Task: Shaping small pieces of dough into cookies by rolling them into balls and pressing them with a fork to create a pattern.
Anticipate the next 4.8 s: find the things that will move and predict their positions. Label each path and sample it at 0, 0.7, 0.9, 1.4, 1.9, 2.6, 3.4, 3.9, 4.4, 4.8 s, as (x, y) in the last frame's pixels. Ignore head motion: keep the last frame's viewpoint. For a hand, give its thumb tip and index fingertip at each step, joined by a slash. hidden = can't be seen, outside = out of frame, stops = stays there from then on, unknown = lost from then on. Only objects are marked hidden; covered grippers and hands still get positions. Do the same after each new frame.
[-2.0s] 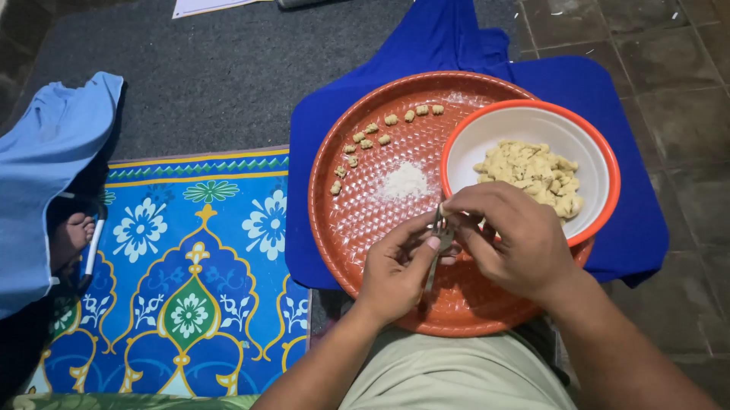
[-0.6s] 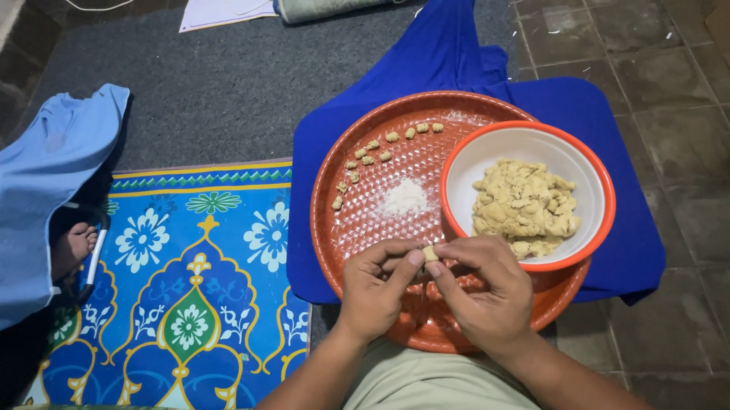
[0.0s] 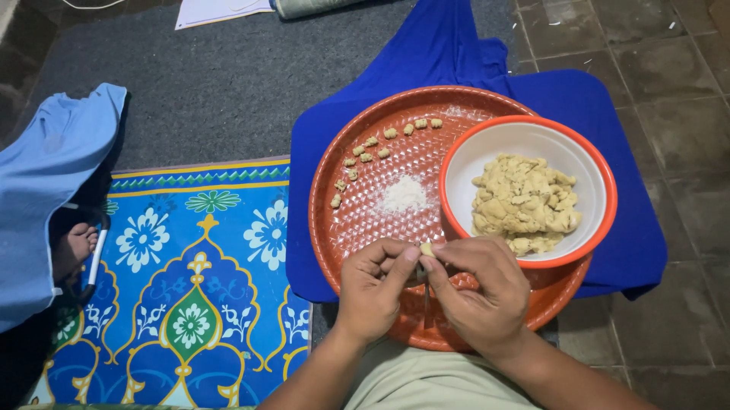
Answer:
metal fork: (427, 285) (422, 282) (421, 282) (424, 283) (427, 283) (430, 280) (431, 244) (434, 251) (438, 257) (438, 268)
small piece of dough: (427, 249) (416, 242) (417, 248) (417, 249) (417, 242) (425, 242) (436, 249) (439, 251) (442, 254) (435, 246)
left hand: (412, 257)/(421, 257) (412, 257)/(410, 244) (407, 260)/(410, 249) (410, 262)/(412, 251) (407, 253)/(414, 244) (418, 255)/(426, 242) (431, 262)/(454, 265) (444, 267)/(457, 271) (448, 268)/(460, 268) (418, 252)/(446, 277)
right hand: (424, 264)/(439, 253) (426, 263)/(429, 243) (425, 268)/(427, 244) (429, 269)/(421, 245) (430, 269)/(423, 242) (439, 255)/(430, 227) (442, 258)/(434, 253) (443, 250)/(438, 256) (444, 239)/(441, 254) (454, 243)/(442, 218)

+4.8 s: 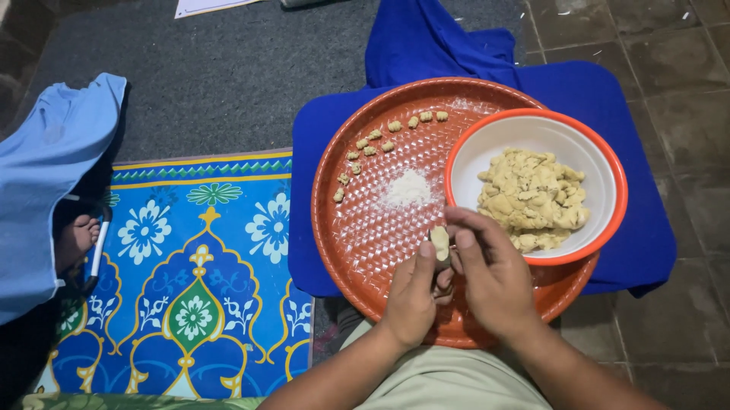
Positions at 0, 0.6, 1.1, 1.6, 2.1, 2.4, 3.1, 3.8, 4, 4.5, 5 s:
metal fork: (443, 263) (434, 263) (435, 260) (423, 237) (432, 238) (432, 238) (439, 279) (437, 267) (436, 264) stops
left hand: (423, 247)/(451, 273) (420, 250)/(450, 264) (423, 252)/(465, 263) (428, 249)/(467, 256) (433, 253)/(463, 263) (428, 251)/(462, 263) (423, 249)/(459, 266) (421, 257)/(457, 258) (421, 258)/(455, 262) (416, 237)/(452, 260) (413, 240)/(448, 268)
right hand: (460, 239)/(448, 213) (437, 278)/(434, 237) (440, 285)/(433, 242) (438, 287)/(434, 243) (442, 287)/(442, 230) (446, 289)/(443, 236) (444, 285)/(441, 228) (442, 288)/(436, 230) (439, 289)/(431, 232) (446, 291)/(441, 226) (452, 294)/(437, 231)

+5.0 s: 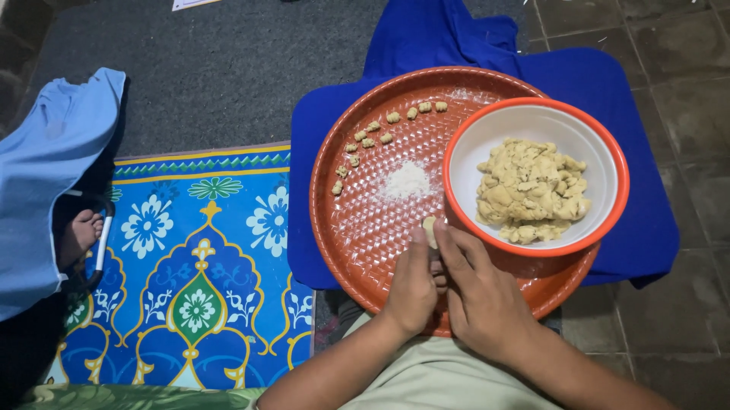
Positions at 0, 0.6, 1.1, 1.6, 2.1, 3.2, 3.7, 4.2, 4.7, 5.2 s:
metal fork: (435, 254) (436, 253) (433, 237) (448, 256) (442, 270) (445, 284) (451, 265) (454, 260) (452, 265) (461, 269)
small piece of dough: (430, 230) (433, 233) (421, 218) (437, 227) (429, 243) (426, 273) (443, 258) (444, 255) (440, 257) (444, 265)
left hand: (413, 234)/(449, 262) (404, 235)/(455, 261) (410, 235)/(454, 237) (427, 245)/(441, 208) (419, 257)/(432, 218) (413, 279)/(428, 270) (418, 264)/(443, 247) (421, 260)/(437, 246) (419, 262)/(445, 250) (423, 271)/(442, 263)
right hand: (453, 288)/(438, 224) (461, 291)/(440, 223) (439, 269)/(462, 207) (453, 276)/(458, 223) (451, 289)/(441, 242) (462, 300)/(453, 227) (468, 264)/(440, 271) (461, 262)/(450, 291) (455, 267)/(458, 303) (452, 279)/(460, 312)

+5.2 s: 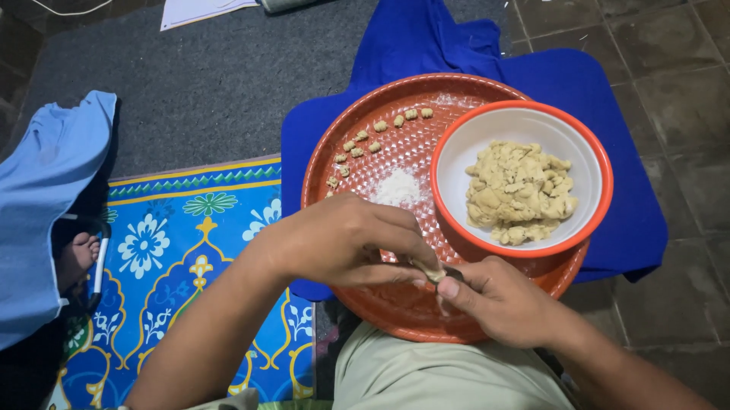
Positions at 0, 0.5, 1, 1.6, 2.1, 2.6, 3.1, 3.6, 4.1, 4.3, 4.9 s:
metal fork: (452, 274) (450, 267) (441, 259) (436, 272) (440, 269) (446, 258) (448, 254) (444, 257) (445, 258) (439, 260) (443, 246)
small piece of dough: (432, 271) (433, 263) (426, 244) (420, 250) (430, 262) (435, 243) (436, 238) (432, 241) (427, 234) stops
left hand: (410, 278)/(428, 269) (418, 257)/(420, 253) (424, 258)/(423, 246) (425, 268)/(404, 257) (420, 259)/(425, 259) (417, 235)/(436, 230) (412, 245)/(438, 228) (430, 251)/(432, 247) (439, 252)/(433, 245) (432, 253)/(424, 247) (436, 258)/(415, 243)
right hand: (443, 284)/(453, 316) (440, 273)/(449, 315) (450, 263)/(430, 297) (452, 270)/(429, 296) (457, 271)/(436, 289) (466, 256)/(443, 276) (469, 254)/(456, 277) (462, 258)/(438, 276) (464, 255)/(434, 269) (457, 260)/(432, 271) (457, 258)/(435, 275)

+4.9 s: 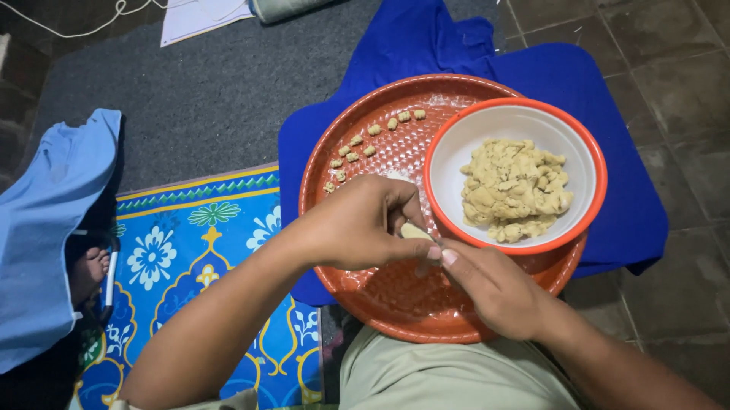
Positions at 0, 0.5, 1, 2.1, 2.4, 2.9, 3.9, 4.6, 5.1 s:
metal fork: (438, 244) (436, 246) (453, 230) (441, 238) (449, 226) (458, 222) (445, 235) (442, 226) (444, 235)
small piece of dough: (415, 233) (414, 234) (445, 212) (433, 221) (440, 208) (447, 205) (429, 215) (430, 217) (435, 218)
left hand: (429, 255)/(408, 241) (432, 258)/(403, 239) (424, 229)/(433, 218) (426, 240)/(422, 246) (437, 235)/(414, 198) (452, 253)/(439, 206) (432, 226)/(427, 197) (437, 233)/(426, 197) (425, 237)/(437, 208)
right hand: (452, 255)/(432, 273) (448, 257)/(426, 269) (467, 231)/(435, 260) (453, 245)/(428, 258) (458, 236)/(439, 254) (463, 237)/(438, 235) (449, 251)/(432, 245) (450, 251)/(434, 228) (451, 245)/(427, 223)

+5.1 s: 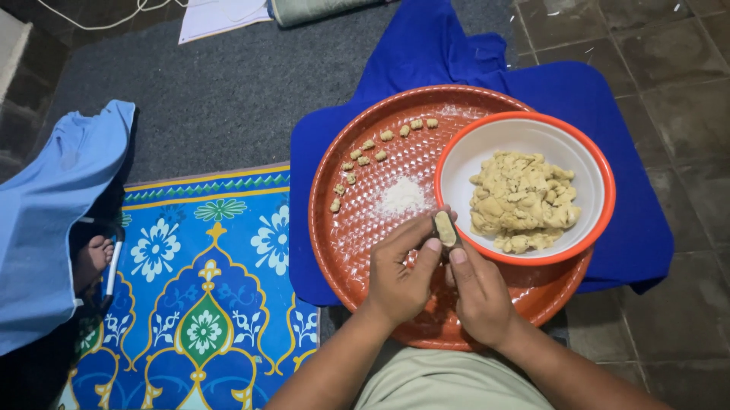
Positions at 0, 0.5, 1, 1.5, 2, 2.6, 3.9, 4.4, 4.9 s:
metal fork: (452, 246) (461, 248) (458, 253) (457, 230) (452, 253) (457, 249) (459, 251) (452, 255) (451, 252)
left hand: (435, 245)/(448, 218) (451, 251)/(457, 256) (442, 244)/(458, 246) (452, 236)/(467, 244) (438, 227)/(471, 252) (441, 243)/(476, 248) (444, 233)/(478, 267) (427, 222)/(469, 274) (429, 229)/(472, 271)
right hand: (459, 256)/(435, 233) (477, 239)/(456, 283) (477, 249)/(452, 268) (466, 261)/(437, 249) (460, 268)/(438, 278) (465, 264)/(440, 276) (464, 268)/(438, 244) (455, 272)/(436, 261) (456, 271)/(433, 271)

